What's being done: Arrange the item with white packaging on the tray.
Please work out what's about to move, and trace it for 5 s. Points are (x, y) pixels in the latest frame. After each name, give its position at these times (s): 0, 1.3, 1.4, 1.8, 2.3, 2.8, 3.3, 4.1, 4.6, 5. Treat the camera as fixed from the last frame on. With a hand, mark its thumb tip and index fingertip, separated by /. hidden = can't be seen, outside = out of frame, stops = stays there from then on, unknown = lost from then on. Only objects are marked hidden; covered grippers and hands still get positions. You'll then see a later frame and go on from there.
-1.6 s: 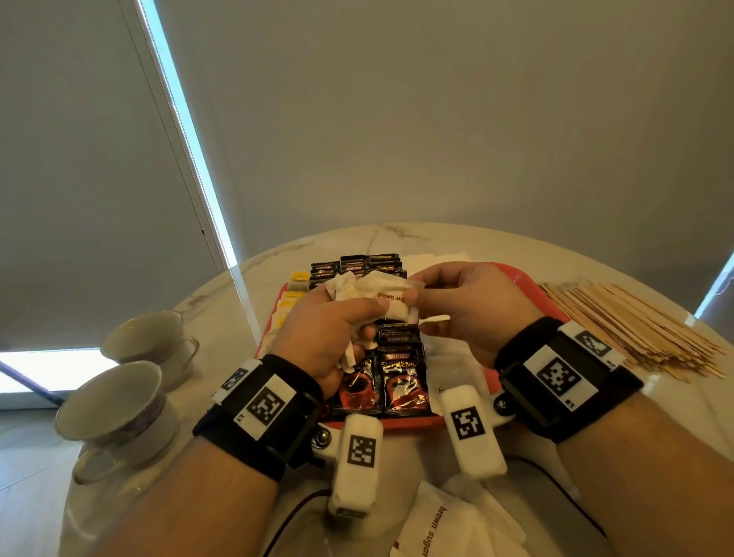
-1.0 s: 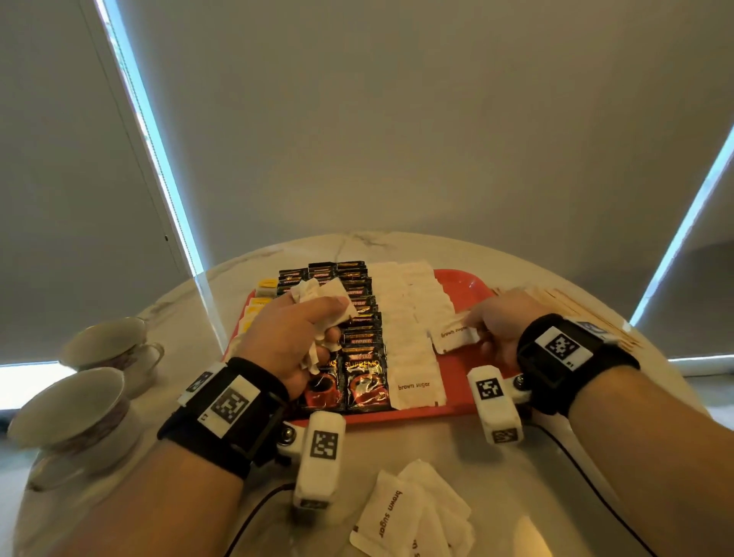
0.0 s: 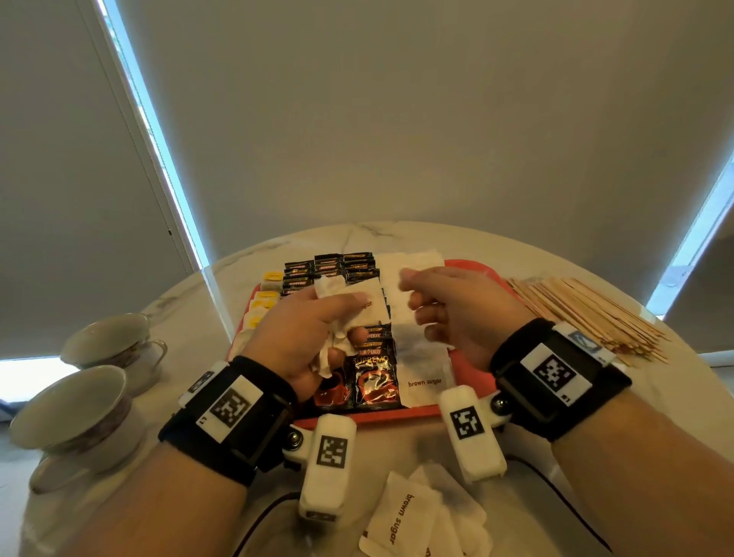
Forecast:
bunch of white sugar packets: (333, 301) (319, 322) (321, 318) (336, 332) (318, 323) (310, 309) (314, 317) (307, 310) (304, 306) (311, 319)
white sugar packet: (365, 301) (470, 335) (468, 338) (465, 339) hidden hidden hidden hidden hidden hidden
white sugar packet: hidden hidden hidden hidden hidden (348, 309) (358, 311) (361, 305) (405, 289) (474, 341)
left hand: (361, 297)/(360, 293) (340, 274)/(344, 284) (343, 272)/(346, 282) (356, 295)/(360, 301) (317, 305)/(327, 293) (340, 335)/(338, 291) (346, 320)/(332, 297) (356, 314)/(344, 299) (352, 299)/(344, 299) (351, 307)/(343, 303)
right hand: (401, 277)/(401, 291) (489, 332)/(490, 329) (485, 335)/(487, 332) (479, 324)/(484, 322) (371, 300)/(378, 300) (352, 326)/(369, 322) (362, 313)/(384, 316) (376, 302)/(379, 300) (424, 290)/(419, 283) (491, 341)/(492, 337)

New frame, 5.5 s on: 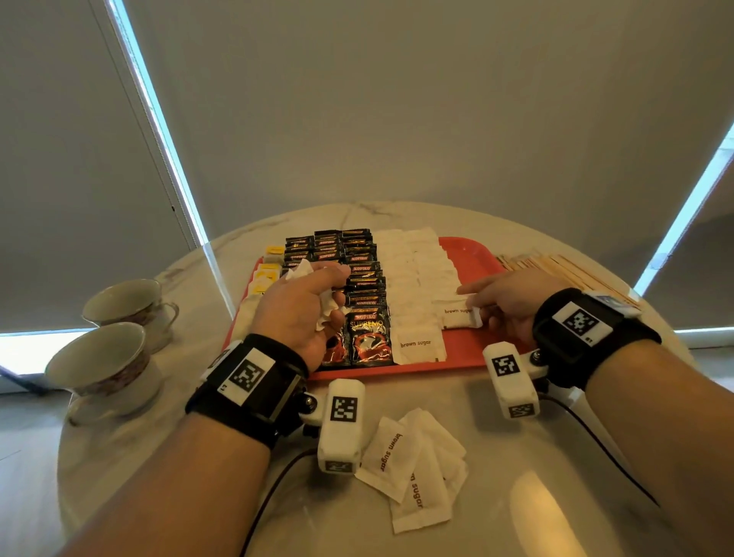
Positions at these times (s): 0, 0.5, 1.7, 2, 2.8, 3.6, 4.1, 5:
bunch of white sugar packets: (315, 287) (319, 291) (310, 283) (314, 290) (312, 286) (311, 299) (316, 301) (317, 304)
white sugar packet: hidden hidden (358, 273) (360, 277) (383, 257) (461, 320) stops
right hand: (475, 307)/(461, 298) (468, 282)/(461, 278) (348, 271)/(353, 272) (364, 265)/(354, 269) (402, 262)/(398, 253) (474, 318)/(464, 309) (459, 293)/(460, 293) (473, 270)/(469, 272)

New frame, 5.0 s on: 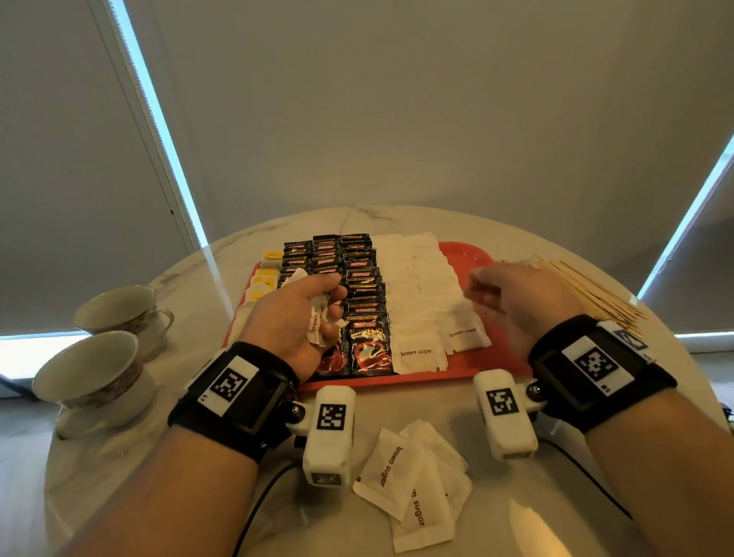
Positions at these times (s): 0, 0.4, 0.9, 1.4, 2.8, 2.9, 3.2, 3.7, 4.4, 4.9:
bunch of white sugar packets: (315, 312) (315, 310) (316, 313) (319, 315) (319, 285) (317, 283) (304, 290) (313, 278) (308, 279) (321, 313)
white sugar packet: hidden hidden hidden hidden (344, 281) (343, 278) (348, 264) (363, 299) (353, 277) (450, 297)
left hand: (339, 280)/(334, 280) (339, 278)/(334, 280) (339, 278)/(334, 280) (339, 282)/(337, 283) (339, 299)/(327, 264) (338, 295)/(325, 261) (312, 292)/(296, 261) (357, 279)/(357, 282) (352, 283)/(347, 279) (343, 275)/(343, 279)
right hand: (474, 278)/(470, 279) (474, 273)/(469, 264) (444, 289)/(440, 302) (474, 274)/(478, 279) (342, 291)/(350, 279) (339, 286)/(345, 278) (360, 268)/(365, 266) (363, 267)/(356, 273) (367, 279)/(368, 279) (455, 290)/(449, 282)

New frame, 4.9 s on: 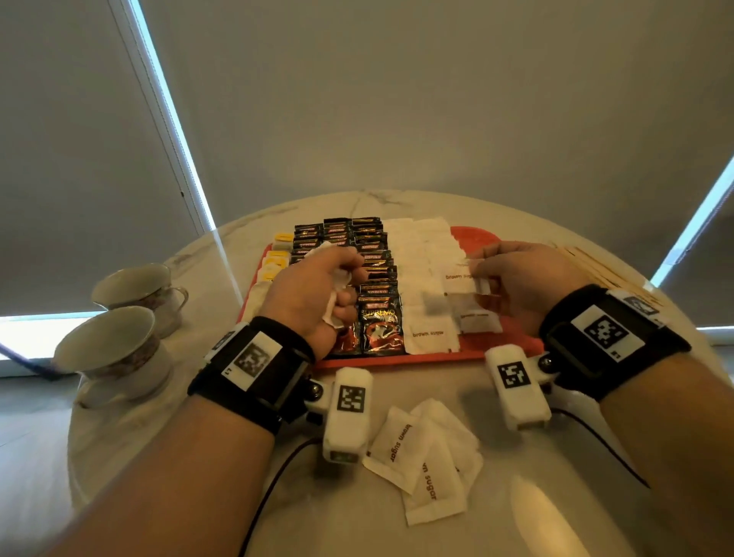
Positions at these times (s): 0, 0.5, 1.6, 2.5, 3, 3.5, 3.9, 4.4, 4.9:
white sugar packet: (464, 278) (479, 319) (480, 325) (480, 325) (480, 325) (480, 325) (480, 325) hidden hidden
white sugar packet: hidden hidden hidden (370, 269) (381, 262) (382, 268) (429, 273) (481, 329) (476, 329)
left hand: (357, 255)/(357, 259) (352, 259)/(351, 263) (353, 265)/(352, 267) (369, 275)/(363, 257) (355, 255)/(360, 253) (371, 282)/(370, 274) (371, 266)/(373, 262) (361, 272)/(360, 263) (363, 267)/(361, 264)
right hand: (469, 272)/(464, 264) (483, 316)/(481, 308) (484, 287)/(481, 286) (383, 256)/(376, 257) (383, 261)/(377, 256) (395, 251)/(390, 264) (431, 263)/(425, 260) (480, 319)/(478, 315) (486, 274)/(481, 275)

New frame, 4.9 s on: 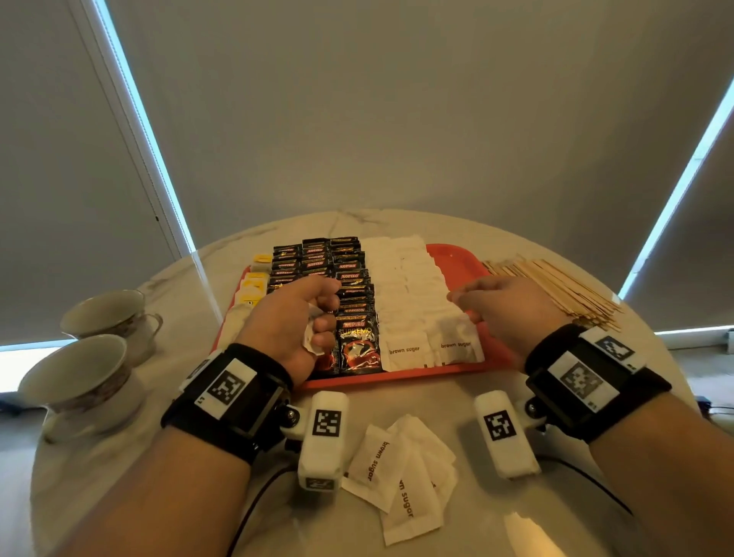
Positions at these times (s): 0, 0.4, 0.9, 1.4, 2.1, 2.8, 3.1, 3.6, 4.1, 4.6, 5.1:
pile of white sugar packets: (401, 474) (401, 474) (401, 474) (401, 474) (401, 474) (401, 474) (401, 474) (401, 474) (401, 474) (386, 457) (344, 311)
white sugar packet: (313, 327) (312, 329) (320, 304) (337, 278) (359, 282) (400, 306) (402, 316) stops
left hand: (338, 287)/(336, 284) (337, 287)/(335, 285) (313, 316)/(313, 277) (323, 274)/(310, 263) (344, 287)/(334, 260) (323, 280)/(311, 260) (321, 281)/(310, 259) (322, 282)/(311, 263) (414, 431)/(394, 405) (393, 501)/(377, 460) (340, 336)/(353, 310)
right hand: (456, 290)/(451, 292) (463, 261)/(458, 264) (434, 225)/(429, 230) (353, 270)/(351, 283) (378, 282)/(378, 271) (414, 301)/(401, 296) (415, 311)/(407, 307) (397, 310)/(394, 308) (406, 413)/(390, 395) (417, 502)/(373, 441) (375, 337)/(370, 319)

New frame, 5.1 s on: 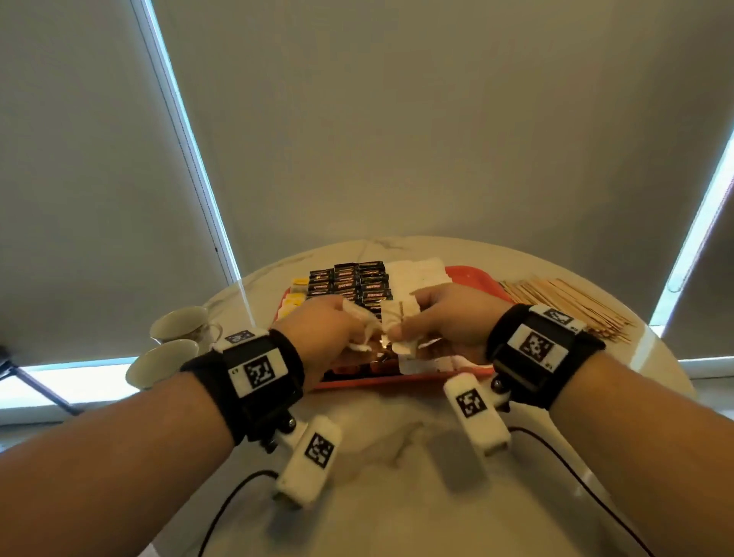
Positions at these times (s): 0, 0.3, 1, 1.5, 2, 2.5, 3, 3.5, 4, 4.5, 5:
pile of white sugar packets: (367, 322) (373, 294) (360, 311) (355, 299) (358, 303) (356, 303) (356, 305) (359, 294) (357, 288) (360, 292) (349, 284)
white sugar packet: (399, 316) (397, 278) (384, 291) (390, 289) (453, 313) (457, 326) (457, 327) (457, 327) hidden hidden hidden
left hand: (363, 341)/(374, 321) (370, 299)/(383, 287) (369, 287)/(377, 285) (382, 287)/(373, 284) (382, 289)/(383, 289) (380, 292)/(380, 290) (377, 292)/(377, 292) (368, 298)/(374, 276) (374, 281)/(376, 281) (383, 300)/(379, 290) (373, 278)/(373, 281)
right hand: (391, 341)/(388, 327) (385, 296)/(386, 285) (395, 294)/(391, 290) (401, 290)/(403, 285) (467, 315)/(468, 308) (474, 328)/(475, 323) (469, 289)/(473, 291) (435, 248)/(433, 251) (391, 282)/(386, 282) (395, 288)/(390, 287) (396, 292)/(394, 291)

